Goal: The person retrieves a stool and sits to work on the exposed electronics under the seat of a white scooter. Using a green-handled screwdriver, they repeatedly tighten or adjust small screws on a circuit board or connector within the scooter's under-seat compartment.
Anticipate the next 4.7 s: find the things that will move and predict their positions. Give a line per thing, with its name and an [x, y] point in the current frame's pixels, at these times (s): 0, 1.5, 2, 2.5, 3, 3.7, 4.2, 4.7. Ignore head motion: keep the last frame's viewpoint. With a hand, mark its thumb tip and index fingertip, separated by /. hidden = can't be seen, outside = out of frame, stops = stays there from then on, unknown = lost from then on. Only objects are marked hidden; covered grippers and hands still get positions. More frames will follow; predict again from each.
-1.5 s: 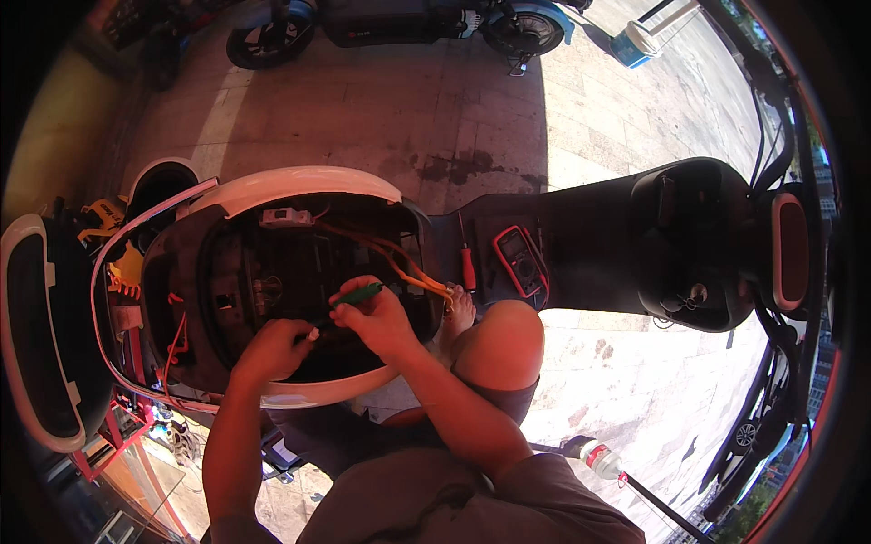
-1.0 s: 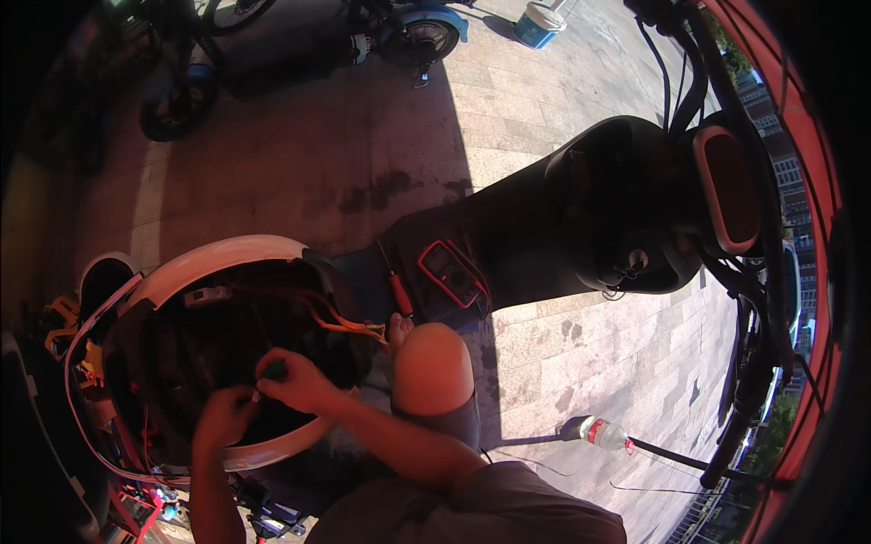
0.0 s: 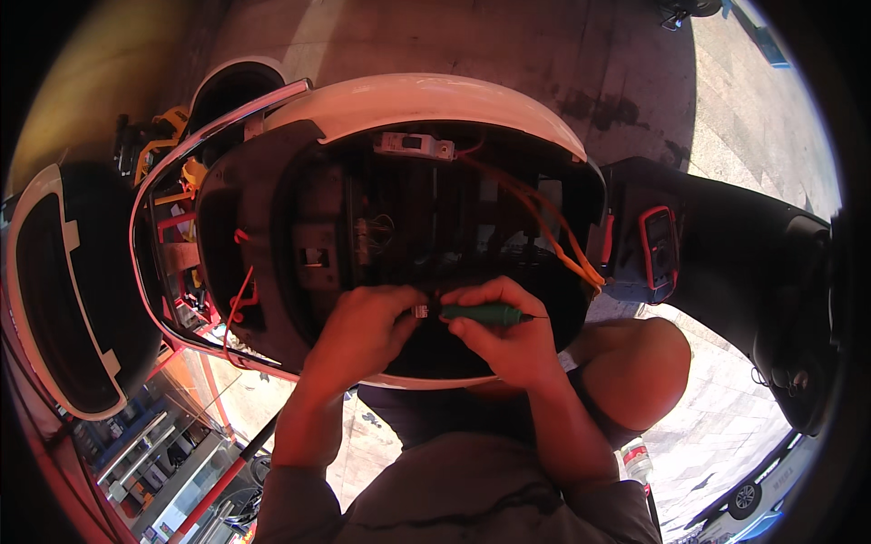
green-handled screwdriver: [486, 314] [479, 324] [478, 325] [474, 326] [477, 320] [465, 345] [467, 344] [474, 338]
right hand: [454, 322]/[458, 300] [447, 332]/[454, 308] [443, 329]/[454, 305] [447, 328]/[453, 310] [446, 326]/[453, 309] [438, 346]/[448, 323] [441, 345]/[449, 324] [444, 339]/[453, 321]

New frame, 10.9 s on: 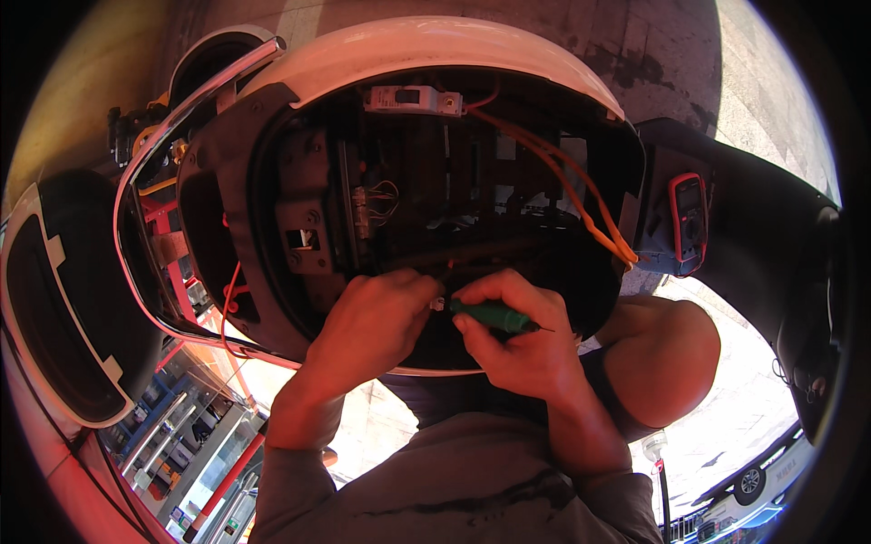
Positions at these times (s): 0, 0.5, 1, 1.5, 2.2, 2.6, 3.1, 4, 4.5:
green-handled screwdriver: [493, 316] [485, 331] [489, 327] [486, 328] [493, 310] [492, 319] [494, 314] [495, 311] [473, 237]
small white wire connector: [438, 303] [436, 302] [437, 303] [436, 301] [436, 301] [437, 299] [438, 301] [438, 300] [428, 255]
left hand: [423, 311]/[437, 293] [428, 305]/[431, 291] [427, 309]/[432, 295] [423, 313]/[433, 292] [424, 310]/[436, 293] [423, 309]/[435, 289] [426, 306]/[432, 294] [423, 307]/[435, 289] [421, 271]/[427, 234]
right hand: [461, 319]/[467, 300] [455, 328]/[465, 307] [458, 327]/[465, 305] [456, 325]/[465, 305] [458, 322]/[470, 292] [460, 323]/[473, 302] [461, 318]/[476, 298] [461, 316]/[479, 297] [445, 256]/[459, 247]

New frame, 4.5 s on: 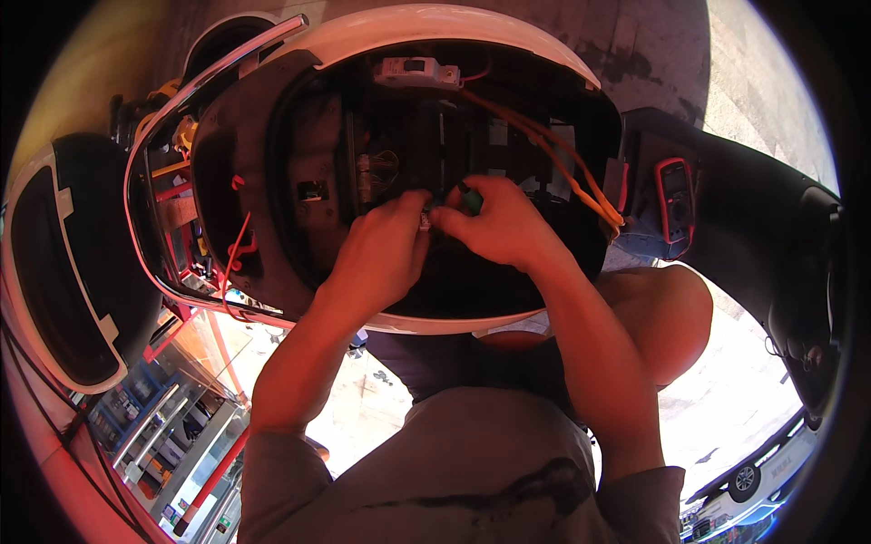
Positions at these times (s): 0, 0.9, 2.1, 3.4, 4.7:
green-handled screwdriver: [468, 203] [435, 188] [448, 190] [445, 194] [445, 196]
left hand: [419, 234]/[425, 199] [396, 228]/[395, 209] [410, 222]/[410, 214] stops
right hand: [443, 219]/[455, 213] [415, 215]/[420, 210] [431, 213]/[435, 212] [433, 218]/[434, 217] [424, 218]/[430, 215]

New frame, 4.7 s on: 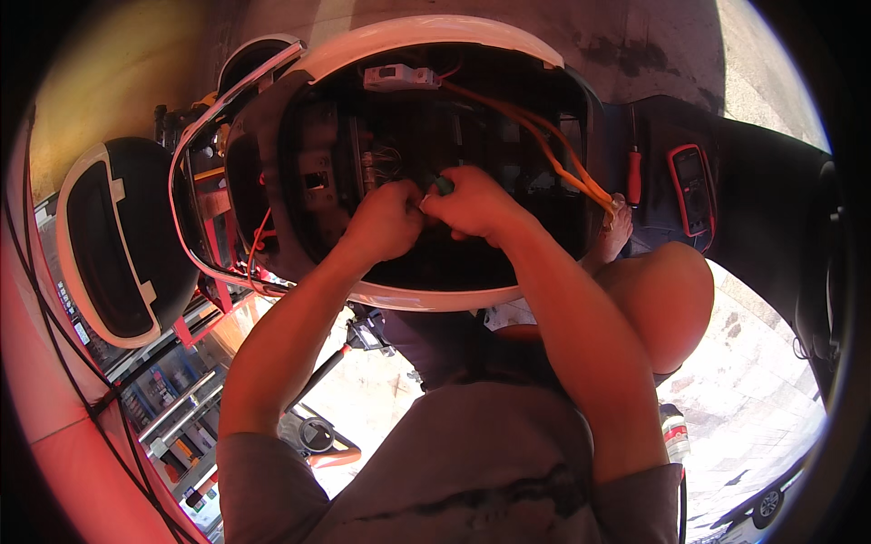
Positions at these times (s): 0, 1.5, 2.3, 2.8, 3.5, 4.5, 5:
green-handled screwdriver: [442, 186] [459, 214] [482, 232] [482, 240] [477, 241] [474, 246] [473, 249]
small white wire connector: [425, 203] [425, 239] [422, 247] stops
left hand: [415, 213]/[417, 209] [407, 243]/[423, 218] [403, 249]/[416, 240] [406, 252]/[417, 239] [403, 250]/[421, 233] [417, 260]/[423, 240] [417, 260]/[425, 240]
right hand: [422, 206]/[431, 205] [433, 220]/[442, 201] [456, 245]/[461, 224] [457, 255]/[457, 231] [454, 254]/[451, 231] stops

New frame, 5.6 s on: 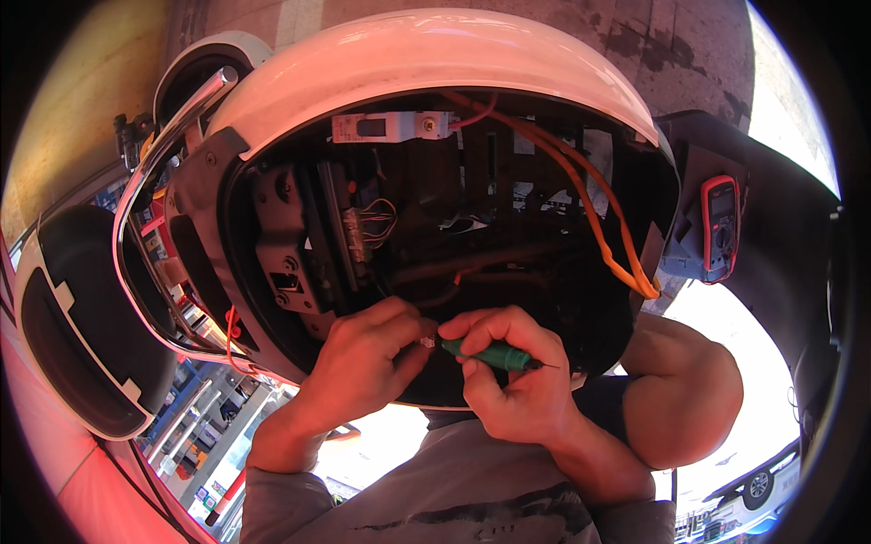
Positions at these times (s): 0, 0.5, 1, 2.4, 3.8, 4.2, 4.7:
green-handled screwdriver: [493, 355] [489, 365] [486, 371] [486, 364] [478, 372] [484, 364] [486, 362]
right hand: [471, 364]/[469, 349] [470, 368]/[468, 357] [463, 371]/[463, 356] [467, 371]/[466, 357] [455, 376]/[459, 360] [461, 371]/[463, 352] [466, 370]/[465, 355]

